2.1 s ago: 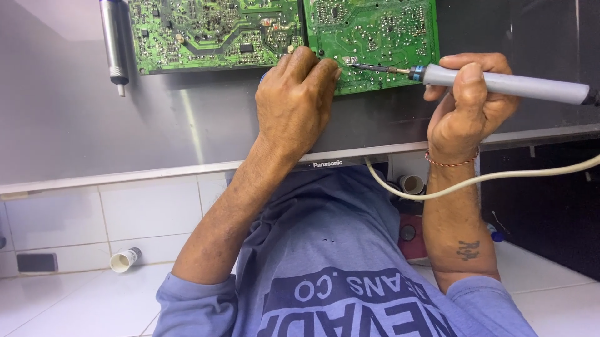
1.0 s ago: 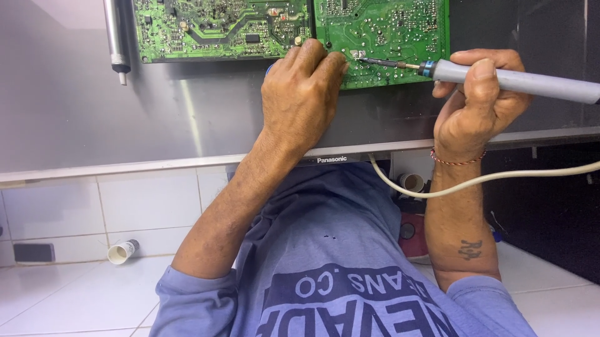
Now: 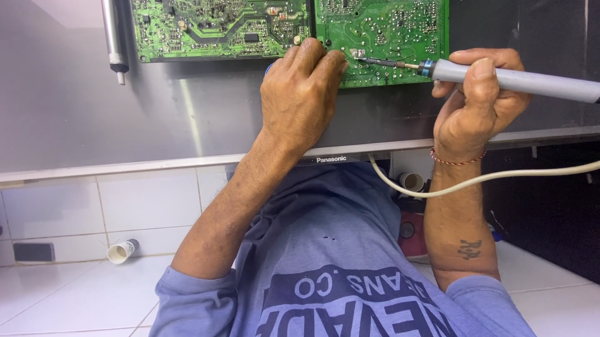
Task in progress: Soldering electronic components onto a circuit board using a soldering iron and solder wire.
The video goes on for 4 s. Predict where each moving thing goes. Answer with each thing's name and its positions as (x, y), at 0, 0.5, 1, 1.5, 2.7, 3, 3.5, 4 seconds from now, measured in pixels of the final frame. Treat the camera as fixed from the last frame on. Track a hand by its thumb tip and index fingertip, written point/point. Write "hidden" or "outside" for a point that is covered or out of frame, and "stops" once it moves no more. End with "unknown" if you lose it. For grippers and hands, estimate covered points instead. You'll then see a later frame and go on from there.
grey soldering iron: (483, 77) (482, 76) (494, 77) (498, 79) (504, 78) (469, 108) (409, 104) (386, 114)
blue and yellow solder spool: (269, 67) (269, 68) (286, 77) (305, 88) (288, 81) (284, 79) (282, 106) (286, 133)
thin silver solder wire: hidden hidden hidden hidden hidden (317, 85) (327, 99) (328, 134)
left hand: (340, 58)/(336, 65) (341, 58)/(337, 65) (330, 56)/(326, 42) (326, 53)/(328, 42) (310, 55)/(316, 41) (291, 84)/(278, 55) (294, 115)/(279, 90) (297, 141)/(284, 110)
right hand: (480, 64)/(462, 67) (479, 63)/(460, 66) (494, 65)/(470, 66) (499, 65)/(474, 66) (512, 75)/(503, 48) (439, 107)/(462, 77) (360, 136)/(401, 101) (344, 129)/(375, 116)

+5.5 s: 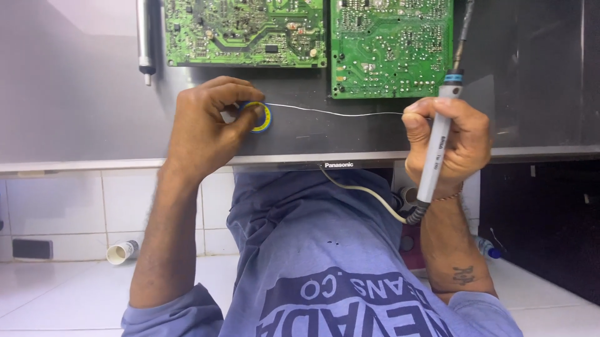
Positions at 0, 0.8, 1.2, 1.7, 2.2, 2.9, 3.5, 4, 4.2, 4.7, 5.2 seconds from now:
grey soldering iron: (444, 110) (438, 95) (434, 105) (441, 103) (457, 105) (456, 101) (442, 101) (422, 104) (455, 106) (488, 102) (487, 105)
blue and yellow solder spool: (256, 116) (256, 107) (258, 109) (232, 107) (214, 104) (207, 95) stops
thin silver solder wire: (333, 113) (324, 98) (331, 107) (322, 107) (322, 102) (316, 97) (314, 89) (307, 89) (299, 77) (292, 68) (292, 78)
left hand: (257, 111)/(264, 102) (390, 131)/(373, 129) (286, 107)/(256, 97) (216, 127)/(225, 109) (240, 108)/(219, 107) (386, 153)/(377, 152) (375, 123)/(377, 129) (373, 105)/(383, 98) (364, 88)/(368, 83) (358, 74)/(362, 81) (331, 105)/(299, 116)
right hand: (410, 112)/(438, 107) (403, 91)/(431, 85) (399, 102)/(426, 96) (408, 102)/(436, 96) (426, 98)/(452, 94) (418, 94)/(454, 89) (406, 97)/(442, 91) (388, 106)/(418, 94) (431, 112)/(450, 90) (490, 104)/(484, 80) (478, 98)/(475, 76)

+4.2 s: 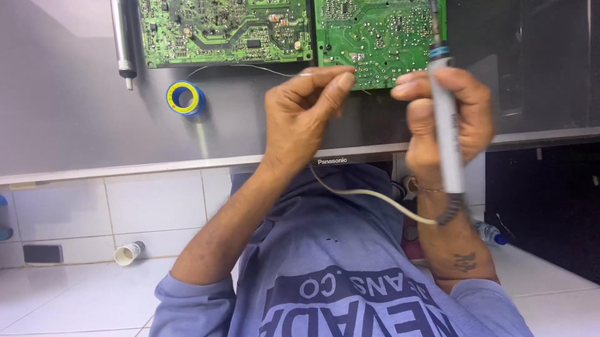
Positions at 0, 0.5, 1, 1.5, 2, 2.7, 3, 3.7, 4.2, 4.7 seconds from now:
grey soldering iron: (444, 95) (482, 88) (481, 91) (477, 91) (490, 92) (487, 97) (502, 72) (491, 52) (481, 52) (480, 52)
thin silver solder wire: (279, 73) (272, 63) (272, 74) (265, 62) (268, 48) (262, 48) stops
left hand: (349, 80)/(353, 75) (342, 65)/(348, 73) (315, 100)/(282, 113) (324, 74)/(318, 70) (343, 49)/(339, 49) (340, 51)/(338, 55) stops
right hand: (419, 104)/(439, 79) (484, 90)/(478, 64) (470, 85)/(469, 61) (467, 86)/(468, 60) (462, 93)/(474, 64) (469, 78)/(472, 88) (473, 77)/(496, 52) (483, 34)/(483, 46) (468, 35)/(467, 45) (468, 37)/(466, 46)

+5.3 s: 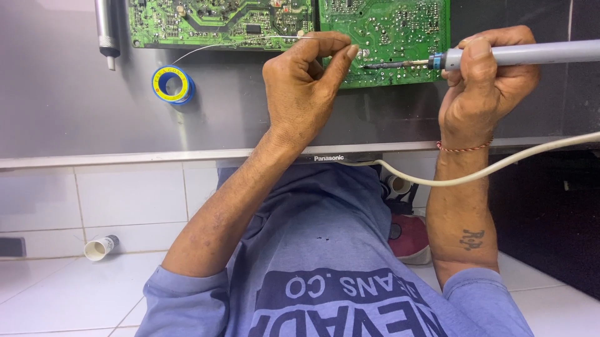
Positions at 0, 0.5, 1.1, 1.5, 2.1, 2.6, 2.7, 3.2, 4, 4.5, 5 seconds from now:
grey soldering iron: (490, 56) (491, 66) (491, 67) (493, 67) (497, 68) (495, 68) (494, 68) (494, 68) (514, 64) (504, 67) (498, 64)
thin silver solder wire: (265, 36) (265, 38) (266, 39) (269, 38) (276, 40) (277, 39) (276, 40) (276, 40) (277, 35) (285, 39) (283, 41)
left hand: (351, 48)/(348, 49) (352, 50)/(349, 51) (354, 51)/(350, 49) (356, 50)/(352, 52) (359, 52)/(355, 51) (362, 52)/(356, 54) (361, 52)/(356, 55) (360, 52)/(356, 52) (357, 44)/(353, 46) (369, 40)/(364, 40) (367, 43)/(364, 41)
right hand: (478, 41)/(474, 49) (469, 52)/(472, 59) (475, 50)/(477, 60) (476, 51)/(475, 61) (475, 55)/(478, 61) (476, 53)/(477, 62) (476, 55)/(476, 61) (476, 55)/(478, 62) (508, 49)/(506, 59) (496, 50)/(491, 59) (487, 49)/(484, 58)

